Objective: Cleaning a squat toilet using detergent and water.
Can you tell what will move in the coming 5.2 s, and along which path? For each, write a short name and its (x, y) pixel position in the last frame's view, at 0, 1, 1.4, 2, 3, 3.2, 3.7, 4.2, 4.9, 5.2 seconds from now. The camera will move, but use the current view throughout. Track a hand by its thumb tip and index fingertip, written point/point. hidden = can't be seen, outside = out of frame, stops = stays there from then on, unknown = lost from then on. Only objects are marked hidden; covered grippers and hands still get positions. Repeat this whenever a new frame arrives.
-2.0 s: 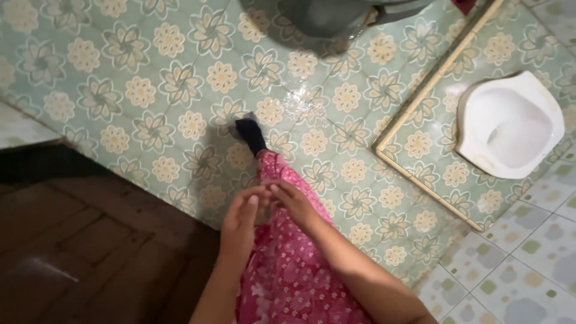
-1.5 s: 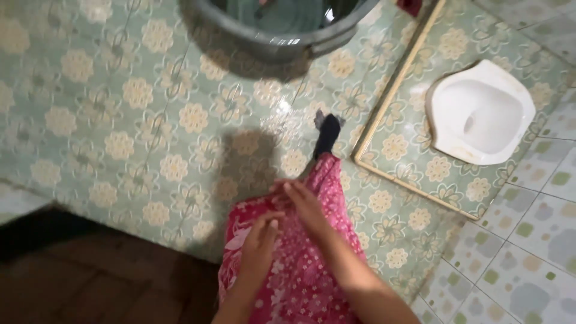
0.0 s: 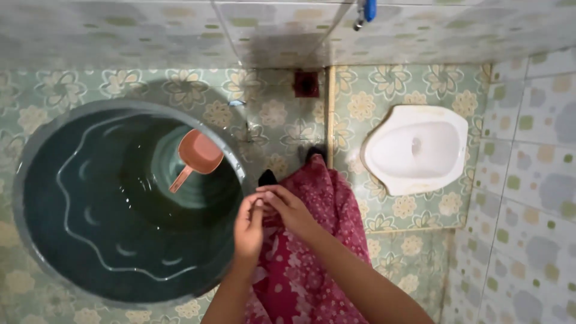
dark grey scouring pad: (308, 151) (234, 140) (236, 134) (261, 117) (279, 135) (285, 114) (281, 133) (257, 107) (252, 87) (264, 83)
left hand: (259, 201)/(268, 197) (225, 228)/(234, 219) (214, 224)/(223, 216) (236, 162)/(235, 153) (239, 180)/(238, 154) stops
right hand: (270, 194)/(260, 191) (235, 215)/(223, 216) (227, 212)/(214, 213) (235, 182)/(249, 165) (236, 183)/(245, 170) (235, 183)/(244, 170) (237, 185)/(245, 173) stops

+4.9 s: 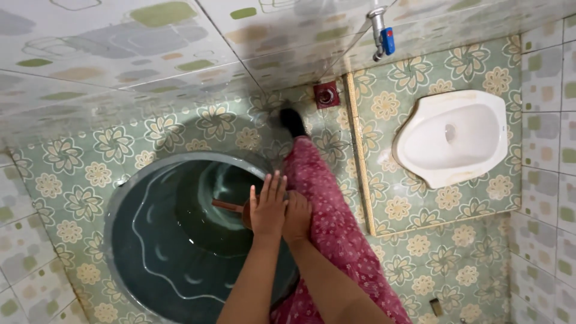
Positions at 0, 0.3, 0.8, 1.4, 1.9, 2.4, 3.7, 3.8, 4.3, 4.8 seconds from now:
dark grey scouring pad: (283, 113) (295, 102) (315, 96) (355, 141) (361, 212) (377, 152) (294, 135) (286, 148) stops
left hand: (286, 201)/(284, 176) (284, 202)/(283, 177) (284, 199)/(282, 176) (282, 202)/(280, 178) (286, 201)/(282, 178) (281, 204)/(279, 180) (290, 195)/(285, 173) (290, 194)/(286, 173) (294, 191)/(284, 174) (305, 174)/(282, 162)
right hand: (283, 204)/(290, 192) (283, 205)/(289, 193) (283, 205)/(289, 192) (282, 205)/(286, 193) (284, 206)/(289, 194) (279, 207)/(287, 193) (281, 207)/(286, 197) (284, 205)/(289, 197) (288, 217)/(292, 193) (375, 130)/(372, 119)

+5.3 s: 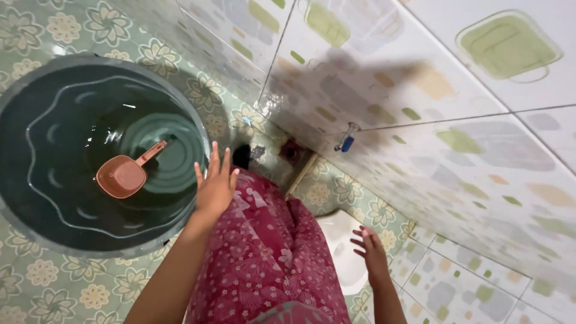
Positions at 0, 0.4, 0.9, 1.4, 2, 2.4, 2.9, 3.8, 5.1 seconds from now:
dark grey scouring pad: (256, 153) (252, 123) (265, 120) (272, 131) (296, 134) (289, 122) (304, 137) hidden hidden
left hand: (237, 171)/(226, 149) (267, 174)/(261, 153) (247, 183)/(242, 166) (278, 172)/(275, 155) (259, 172)/(255, 154) (285, 173)/(284, 154) (258, 168)/(255, 153) (270, 160)/(268, 145) (292, 166)/(293, 152)
right hand: (364, 232)/(359, 227) (329, 210)/(324, 203) (357, 198)/(351, 192) (369, 228)/(362, 223) (377, 229)/(370, 223) (372, 243)/(365, 236) (377, 225)/(369, 219) (368, 264)/(362, 257) (370, 283)/(362, 276)

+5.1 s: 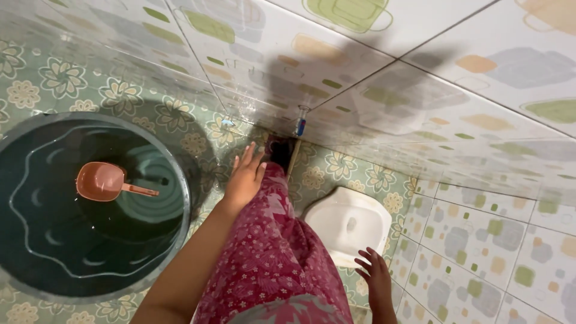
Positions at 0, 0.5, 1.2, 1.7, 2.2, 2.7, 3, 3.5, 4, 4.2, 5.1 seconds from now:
dark grey scouring pad: hidden hidden (269, 147) (228, 148) (222, 135) (228, 139) (225, 139) (220, 140) (232, 152) (234, 174) (209, 225)
left hand: (264, 166)/(262, 151) (243, 170)/(241, 157) (260, 168)/(258, 152) (227, 177)/(223, 162) (224, 188)/(219, 173) (242, 167)/(239, 150) (224, 189)/(220, 173) (260, 186)/(257, 169) (222, 203)/(218, 185) (235, 209)/(233, 190) (178, 284)/(180, 262)
right hand: (374, 255)/(367, 250) (373, 233)/(366, 228) (354, 223)/(346, 219) (345, 216)/(338, 213) (336, 188)/(329, 185) (366, 216)/(358, 213) (323, 169)/(317, 165) (326, 182)/(319, 176) (324, 186)/(316, 181) (326, 201)/(318, 197) (276, 268)/(272, 260)

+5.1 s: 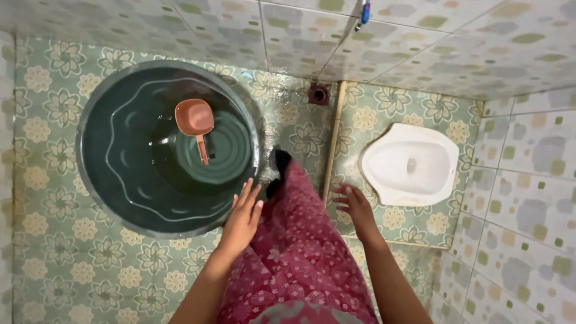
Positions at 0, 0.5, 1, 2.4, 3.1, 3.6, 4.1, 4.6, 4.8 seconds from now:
dark grey scouring pad: (276, 157) (301, 155) (321, 156) (323, 179) hidden hidden hidden (338, 251) (359, 249)
left hand: (261, 203)/(259, 185) (276, 196)/(276, 178) (271, 196)/(273, 179) (286, 193)/(288, 178) (299, 195)/(301, 178) (304, 213)/(308, 197) (307, 261)/(312, 241) (278, 281)/(286, 263) (292, 292)/(303, 274)
right hand: (350, 189)/(342, 184) (373, 216)/(365, 210) (364, 214)/(356, 208) (371, 217)/(361, 210) (381, 233)/(370, 224) (374, 245)/(365, 235) (392, 296)/(383, 281) outside/(352, 314) outside/(361, 322)

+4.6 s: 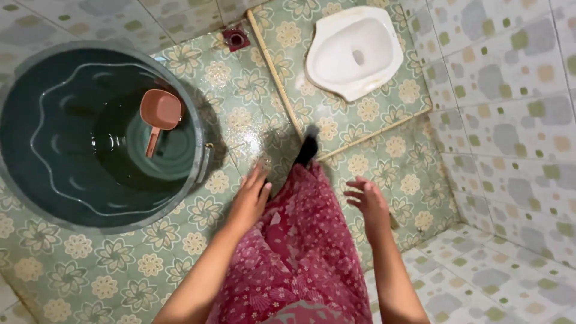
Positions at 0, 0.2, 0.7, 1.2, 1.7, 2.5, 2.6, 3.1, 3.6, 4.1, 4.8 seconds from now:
dark grey scouring pad: (311, 131) (328, 118) (336, 116) (340, 97) (351, 58) (356, 38) (356, 35) outside (340, 19) (358, 41) (391, 63)
left hand: (269, 185)/(268, 167) (287, 185)/(288, 165) (286, 178)/(288, 158) (295, 157)/(295, 141) (306, 83)/(306, 73) (295, 43)/(295, 35) (292, 43)/(294, 35) (255, 76)/(256, 67) (280, 68)/(283, 58) (297, 33)/(301, 26) (342, 66)/(342, 64)
right hand: (369, 185)/(357, 178) (379, 187)/(369, 179) (387, 173)/(375, 165) (376, 133)/(364, 129) (408, 34)/(394, 37) (433, 46)/(417, 50) (438, 17)/(422, 22) outside (405, 10)/(389, 11) (411, 55)/(394, 58) (465, 119)/(449, 116)

